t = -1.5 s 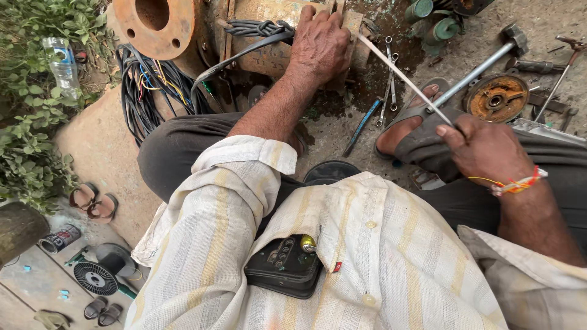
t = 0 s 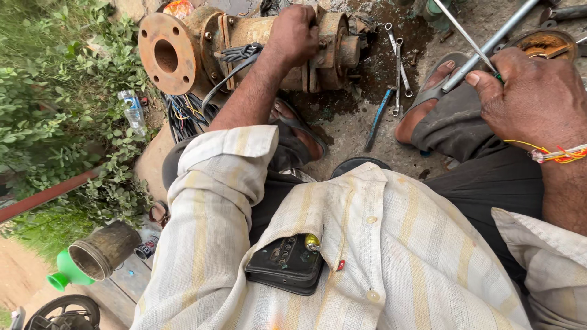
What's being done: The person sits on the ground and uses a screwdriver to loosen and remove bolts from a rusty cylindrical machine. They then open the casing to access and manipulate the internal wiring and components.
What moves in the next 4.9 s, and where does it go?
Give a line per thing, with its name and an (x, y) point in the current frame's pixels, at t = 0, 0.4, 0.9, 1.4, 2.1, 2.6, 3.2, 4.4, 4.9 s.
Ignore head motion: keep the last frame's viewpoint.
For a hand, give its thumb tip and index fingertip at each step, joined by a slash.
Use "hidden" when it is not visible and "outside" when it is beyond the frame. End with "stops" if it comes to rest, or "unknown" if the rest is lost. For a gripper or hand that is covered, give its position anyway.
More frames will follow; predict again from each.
long green-handled screwdriver: (468, 39) (454, 44) (418, 67) (397, 79) (388, 81) (418, 59) (393, 73) hidden outside
flat dark grey power cable: (229, 75) (228, 76) (228, 74) (256, 128) (254, 120) (251, 107) (242, 89) stops
left hand: (312, 26)/(311, 31) (318, 63)/(310, 46) (334, 53)/(338, 42) (339, 66)/(337, 69) (337, 70)/(337, 61) (341, 46)/(340, 42) (426, 101)/(432, 66) outside (338, 27)/(339, 16)
right hand: (474, 80)/(501, 80) (471, 84)/(485, 61) (447, 90)/(458, 80) (426, 104)/(431, 96) (418, 112)/(429, 105) (450, 83)/(461, 78) (435, 110)/(441, 102) unknown

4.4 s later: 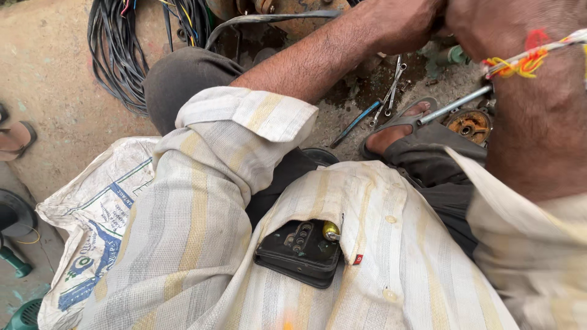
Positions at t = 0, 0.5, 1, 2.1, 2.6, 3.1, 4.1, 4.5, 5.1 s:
long green-handled screwdriver: hidden (476, 37) (432, 59) (416, 96) (431, 87) (431, 87) (432, 109) (433, 87) (431, 82)
left hand: (445, 23)/(446, 18) (371, 20)/(377, 11) (346, 25)/(347, 20) (356, 37)/(377, 15) (350, 35)/(373, 16) (353, 38)/(371, 21) (352, 46)/(346, 40) (347, 44)/(346, 32) (334, 40)/(328, 35)

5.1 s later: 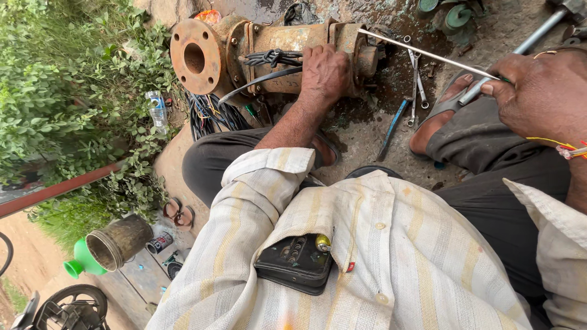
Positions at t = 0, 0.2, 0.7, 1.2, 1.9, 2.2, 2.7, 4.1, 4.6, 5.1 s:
long green-handled screwdriver: (440, 58) (440, 59) (434, 59) (429, 62) (429, 61) (425, 63) (440, 58) (427, 62) (430, 62) (452, 48)
flat dark grey power cable: (260, 80) (260, 80) (260, 80) (260, 80) (255, 88) (264, 122) (257, 28) (273, 31) stops
small dark metal cable fitting: hidden hidden hidden hidden hidden hidden hidden hidden (324, 53) (342, 53)
left hand: (342, 67)/(335, 66) (335, 63)/(332, 59) (330, 69)/(332, 63) (341, 71)/(338, 57) (322, 78)/(319, 69) (321, 82)/(317, 79) (322, 26)/(317, 14) (337, 57)/(336, 51) (329, 56)/(327, 48) (332, 63)/(332, 55)
right hand: (483, 83)/(497, 76) (483, 86)/(496, 77) (473, 82)/(484, 74) (470, 85)/(482, 79) (460, 87)/(477, 78) (460, 89)/(479, 77) (484, 84)/(496, 72) (471, 83)/(479, 75) (472, 83)/(481, 75) (497, 78)/(504, 61)

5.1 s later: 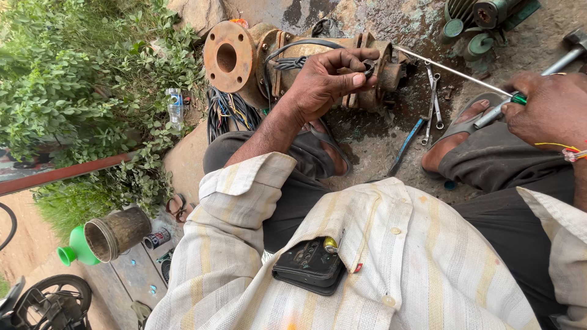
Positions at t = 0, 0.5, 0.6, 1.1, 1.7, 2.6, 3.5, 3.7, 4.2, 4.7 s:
long green-handled screwdriver: (466, 77) (493, 75) (497, 83) (485, 138) (417, 161) (387, 142) stops
flat dark grey power cable: (301, 42) (301, 42) (301, 42) (289, 49) (299, 49) (299, 49) (299, 49) (299, 49) (287, 58) (318, 49)
small dark metal cable fitting: (369, 70) (340, 73) (337, 67) hidden hidden (367, 114) hidden hidden hidden hidden
left hand: (358, 78)/(359, 71) (329, 77)/(341, 56) (329, 71)/(337, 54) (340, 54)/(346, 41) (346, 119)/(349, 112) (371, 131)/(362, 111) (352, 150)/(337, 134) (351, 144)/(335, 130) (342, 62)/(330, 37) (301, 62)/(312, 44)
right hand: (507, 109)/(514, 94) (533, 100)/(537, 88) (540, 105)/(542, 88) (497, 146)/(488, 131) (431, 153)/(439, 140) (376, 104)/(363, 113) (493, 83)/(516, 88) (456, 81)/(465, 93) (411, 53)/(398, 70) (408, 54)/(403, 70)

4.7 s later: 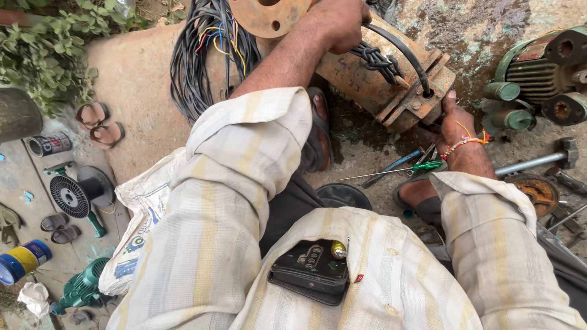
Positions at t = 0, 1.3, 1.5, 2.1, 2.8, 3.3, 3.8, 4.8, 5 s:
flat dark grey power cable: (378, 30) (315, 100) (318, 104) (328, 117) (330, 123) (384, 157) (389, 169) stops
left hand: (348, 30)/(369, 15) (394, 111)/(392, 107) (401, 118)/(400, 114) (400, 133)/(401, 127) (399, 140)/(399, 136) (413, 122)/(390, 134) (391, 113)/(388, 126) (392, 114)/(402, 129) (394, 114)/(402, 132)
right hand: (451, 87)/(431, 96) (439, 91)/(419, 109) (443, 93)/(423, 109) (444, 100)/(426, 110) (438, 92)/(439, 97) (436, 95)/(435, 97) (452, 59)/(425, 72) (455, 70)/(430, 77) (461, 71)/(430, 76)

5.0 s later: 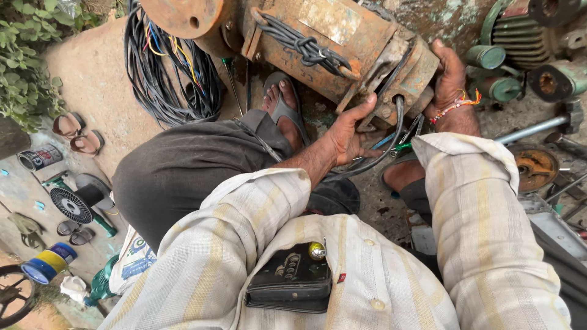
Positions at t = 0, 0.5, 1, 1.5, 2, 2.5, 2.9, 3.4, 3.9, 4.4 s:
flat dark grey power cable: (360, 170) (360, 170) (360, 170) (360, 170) (296, 154) (312, 143) (346, 169) (354, 170) stops
rusty pump end cap: (407, 85) (405, 87) (408, 83) (417, 71) (416, 78) (416, 78) (416, 78) (420, 75) (411, 80) (410, 95)
left hand: (369, 97)/(384, 111) (367, 93)/(381, 108) (372, 92)/(385, 106) (384, 87)/(383, 106) (405, 138)/(401, 134) (407, 164)/(411, 123) (415, 123)/(402, 124) (392, 95)/(389, 104) (378, 93)/(390, 114) (368, 98)/(378, 120)
right hand: (441, 39)/(409, 46) (434, 44)/(402, 50) (436, 39)/(404, 45) (432, 104)/(433, 105) (413, 112)/(429, 104) (438, 79)/(449, 76) (459, 109)/(479, 83) (470, 40)/(429, 44) (442, 42)/(409, 48) (439, 67)/(421, 72)

